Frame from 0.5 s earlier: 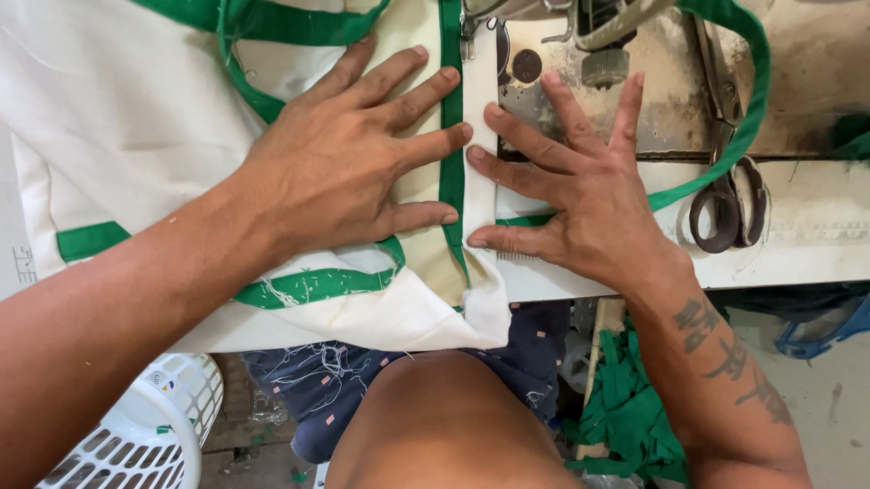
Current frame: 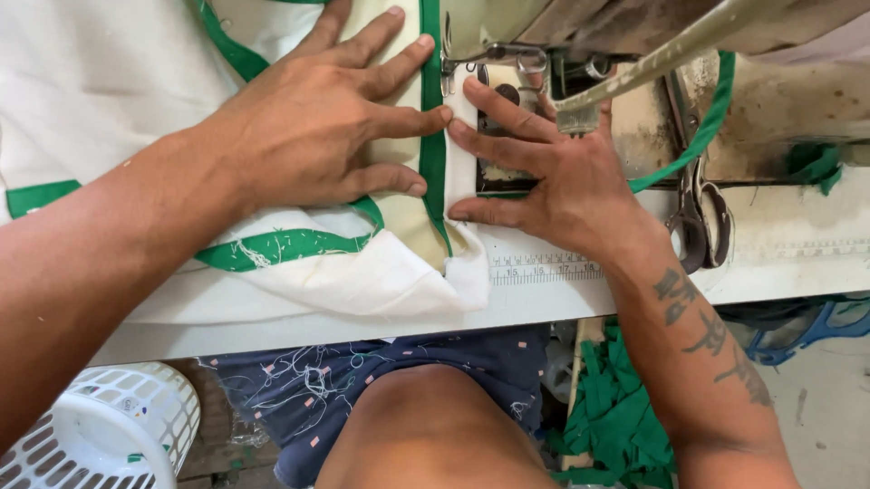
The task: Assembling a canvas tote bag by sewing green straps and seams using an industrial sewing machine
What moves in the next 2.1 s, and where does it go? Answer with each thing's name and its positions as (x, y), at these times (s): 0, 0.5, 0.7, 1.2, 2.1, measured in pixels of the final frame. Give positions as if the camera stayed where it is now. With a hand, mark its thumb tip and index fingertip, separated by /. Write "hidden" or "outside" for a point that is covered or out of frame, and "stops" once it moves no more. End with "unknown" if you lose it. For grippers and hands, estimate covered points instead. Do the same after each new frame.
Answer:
white canvas tote bag with green straps: (238, 136) (252, 193) (262, 212) (269, 210) (272, 193)
left hand: (424, 192)/(440, 121) (400, 376)/(406, 394) (511, 438)/(500, 429) (389, 245)/(376, 236) (390, 242)/(439, 221)
right hand: (467, 212)/(457, 128) (451, 227)/(427, 220) (465, 358)/(449, 316) (449, 381)/(451, 381) (407, 400)/(447, 385)

